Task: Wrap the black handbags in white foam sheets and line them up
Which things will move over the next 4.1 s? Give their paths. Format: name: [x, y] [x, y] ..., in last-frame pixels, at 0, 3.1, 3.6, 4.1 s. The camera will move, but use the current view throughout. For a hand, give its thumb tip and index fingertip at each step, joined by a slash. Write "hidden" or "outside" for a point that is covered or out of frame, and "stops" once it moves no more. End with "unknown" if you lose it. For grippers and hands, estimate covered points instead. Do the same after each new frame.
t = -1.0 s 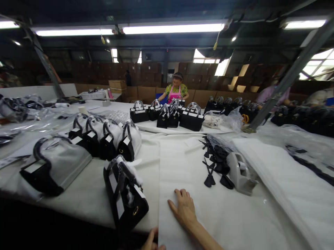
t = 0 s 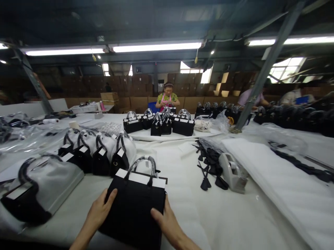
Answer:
black handbag: [135, 207] [172, 191] [173, 196] [178, 195]
white foam sheet: [180, 191] [189, 153] [176, 166] hidden
left hand: [116, 189]/[116, 188] [176, 172]/[173, 170] [177, 172]/[174, 167] unknown
right hand: [152, 210]/[161, 187] [178, 154]/[176, 155] [179, 172]/[177, 172] [178, 176]/[174, 172]

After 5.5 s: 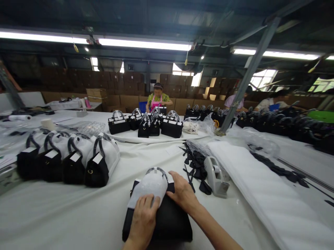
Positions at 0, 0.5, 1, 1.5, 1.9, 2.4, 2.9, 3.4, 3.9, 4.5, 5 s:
black handbag: [159, 212] [153, 203] stops
white foam sheet: [150, 187] [152, 197] [152, 191] [155, 199] [156, 195] [156, 199] [155, 201] [156, 198] [155, 201] [154, 194] [153, 195]
left hand: [152, 205]/[160, 197] [157, 213]/[160, 209] [151, 209]/[157, 206] [153, 217]/[159, 214] [164, 249]/[158, 204] [162, 232]/[156, 210] [155, 243]/[156, 213] [155, 227]/[159, 200] [153, 231]/[162, 206] [152, 215]/[162, 198] [153, 217]/[162, 202]
right hand: [167, 189]/[165, 177] [167, 199]/[166, 203] [163, 198]/[157, 188] [168, 211]/[161, 200] [169, 212]/[160, 198] [167, 221]/[159, 210] [163, 227]/[160, 212] outside/[159, 234] outside outside [163, 221]/[161, 226]

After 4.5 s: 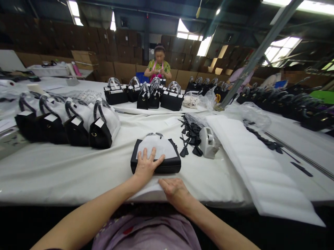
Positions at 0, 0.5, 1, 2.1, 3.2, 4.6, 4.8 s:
left hand: [155, 167]/[164, 155] [156, 168]/[164, 158] [145, 172]/[158, 160] [147, 157]/[147, 162] [163, 177]/[163, 157] [156, 174]/[164, 162] [159, 175]/[164, 162]
right hand: [165, 188]/[162, 190] [165, 170]/[163, 173] [163, 157]/[167, 160] [167, 151]/[171, 150] [157, 155]/[163, 159] [218, 142]/[217, 147] [218, 141]/[218, 145]

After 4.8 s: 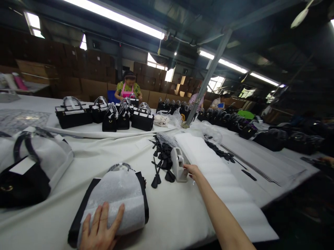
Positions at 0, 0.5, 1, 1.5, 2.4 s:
piece of clear tape: [184, 167] [186, 170] [188, 185] [150, 218] [128, 196]
left hand: [118, 229]/[123, 208] [114, 227]/[123, 207] [117, 229]/[123, 207] [114, 224]/[122, 203] [112, 219]/[125, 202]
right hand: [184, 162]/[185, 166] [188, 170]/[189, 174] [189, 184]/[187, 189] [150, 212]/[148, 216] [131, 198]/[130, 193]

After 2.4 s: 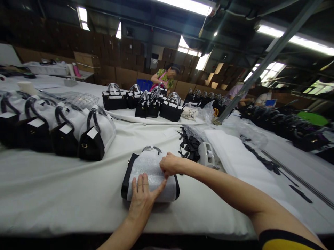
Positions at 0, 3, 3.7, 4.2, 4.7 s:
white foam sheet: [152, 175] [152, 180] [154, 183] [154, 182] [154, 181]
piece of clear tape: hidden [220, 186] [144, 184] [138, 175] [139, 175]
left hand: [151, 190]/[164, 180] [135, 196]/[142, 184] [132, 194]/[141, 178] stops
right hand: [167, 178]/[167, 174] [224, 184]/[220, 189] [149, 181]/[147, 186] [141, 175]/[141, 172] [139, 175]/[141, 170]

